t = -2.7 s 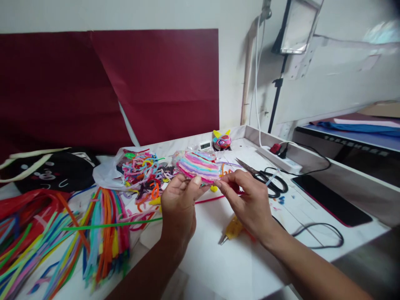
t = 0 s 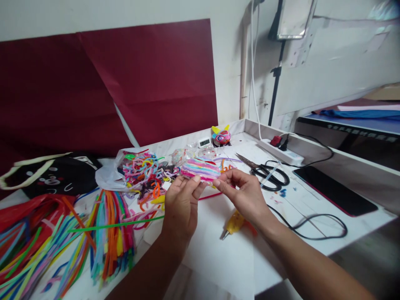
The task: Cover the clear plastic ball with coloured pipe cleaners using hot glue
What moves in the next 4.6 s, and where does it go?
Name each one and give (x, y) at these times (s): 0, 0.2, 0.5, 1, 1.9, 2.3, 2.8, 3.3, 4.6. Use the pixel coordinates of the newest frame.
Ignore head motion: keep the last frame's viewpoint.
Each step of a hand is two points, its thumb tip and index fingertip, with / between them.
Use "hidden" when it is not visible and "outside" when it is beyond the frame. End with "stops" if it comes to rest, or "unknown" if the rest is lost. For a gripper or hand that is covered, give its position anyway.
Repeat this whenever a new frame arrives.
left hand: (201, 176)/(192, 179) (200, 175)/(190, 180) (197, 175)/(187, 181) (196, 174)/(187, 178) (192, 175)/(185, 176) (189, 175)/(185, 175) (192, 172)/(202, 170) (213, 180)/(208, 180) (203, 176)/(199, 179)
right hand: (212, 182)/(218, 185) (211, 182)/(219, 184) (210, 183)/(218, 182) (210, 185)/(223, 183) (214, 187)/(228, 176) (215, 184)/(218, 164) (217, 181)/(219, 164) (211, 183)/(219, 167) (218, 190)/(216, 189)

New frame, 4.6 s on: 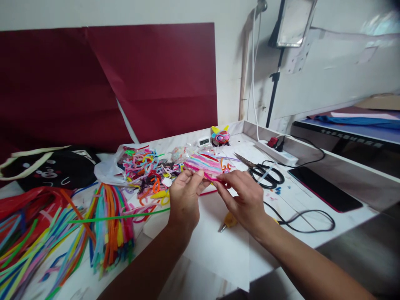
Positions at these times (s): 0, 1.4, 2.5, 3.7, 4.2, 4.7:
right hand: (218, 183)/(216, 183) (218, 184)/(217, 187) (219, 186)/(217, 184) (231, 183)/(228, 184) (231, 209)/(228, 214) (226, 182)/(223, 191)

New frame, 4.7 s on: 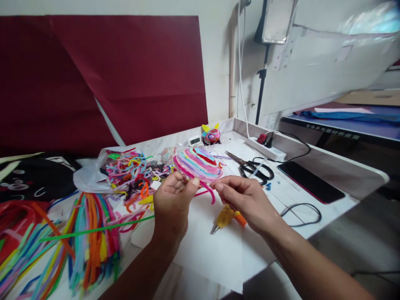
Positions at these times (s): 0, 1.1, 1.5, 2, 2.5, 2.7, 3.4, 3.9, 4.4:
plastic ball shell striped with pipe cleaners: (197, 165) (202, 166) (204, 167) (205, 168) (202, 167) (201, 167) (190, 162) (195, 163) (199, 164)
left hand: (199, 178)/(188, 183) (206, 183)/(199, 187) (209, 187)/(203, 189) (211, 190)/(204, 194) (209, 188)/(201, 193) (207, 187)/(199, 193) (191, 173)/(184, 178) (197, 179)/(188, 185) (201, 183)/(193, 189)
right hand: (215, 184)/(212, 193) (216, 190)/(221, 204) (217, 195)/(220, 204) (214, 196)/(219, 207) (215, 188)/(219, 203) (214, 189)/(219, 202) (215, 192)/(217, 201) (213, 187)/(213, 197) (212, 189)/(215, 201)

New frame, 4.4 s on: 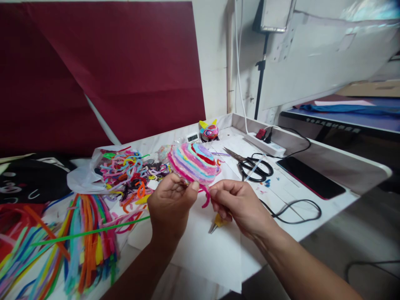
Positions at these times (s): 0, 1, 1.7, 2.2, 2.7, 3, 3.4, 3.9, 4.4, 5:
plastic ball shell striped with pipe cleaners: (194, 163) (194, 165) (192, 165) (192, 165) (192, 165) (192, 165) (168, 155) (170, 158) (173, 160) (183, 163)
yellow hot glue gun: (221, 219) (221, 219) (221, 219) (221, 219) (221, 219) (221, 219) (221, 219) (221, 219) (221, 219) (230, 210)
left hand: (197, 183)/(188, 189) (200, 185)/(193, 192) (199, 187)/(195, 195) (201, 189)/(194, 197) (199, 188)/(195, 194) (198, 188)/(193, 196) (182, 181)/(174, 189) (172, 167)/(166, 174) (176, 167)/(164, 174) (182, 169)/(175, 174)
right hand: (208, 189)/(212, 201) (214, 188)/(215, 195) (214, 186)/(214, 193) (215, 187)/(216, 194) (213, 186)/(214, 192) (212, 183)/(213, 191) (218, 175)/(219, 183) (213, 184)/(218, 196) (224, 237)/(209, 231) (246, 217)/(243, 211)

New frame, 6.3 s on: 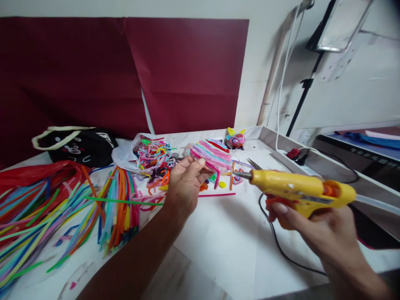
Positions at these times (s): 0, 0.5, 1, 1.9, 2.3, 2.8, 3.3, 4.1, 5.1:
plastic ball shell striped with pipe cleaners: (211, 157) (213, 157) (203, 155) (206, 156) (207, 157) (209, 157) (211, 159) (218, 161) (219, 162)
yellow hot glue gun: (300, 191) (275, 194) (267, 210) (256, 212) (258, 213) (267, 216) (278, 204) (269, 202) (274, 205)
left hand: (207, 160)/(200, 165) (208, 160)/(203, 164) (205, 162)/(195, 168) (217, 170)/(208, 178) (219, 170)/(211, 178) (219, 171)/(210, 179) (212, 163)/(204, 168) (219, 167)/(214, 168) (222, 168)/(216, 170)
right hand: (271, 206)/(280, 199) (259, 203)/(272, 192) (254, 215)/(263, 202) (259, 219)/(253, 209) (262, 216)/(254, 208) (262, 220)/(260, 210) (264, 209)/(274, 196) (260, 211)/(266, 198) (263, 215)/(268, 201)

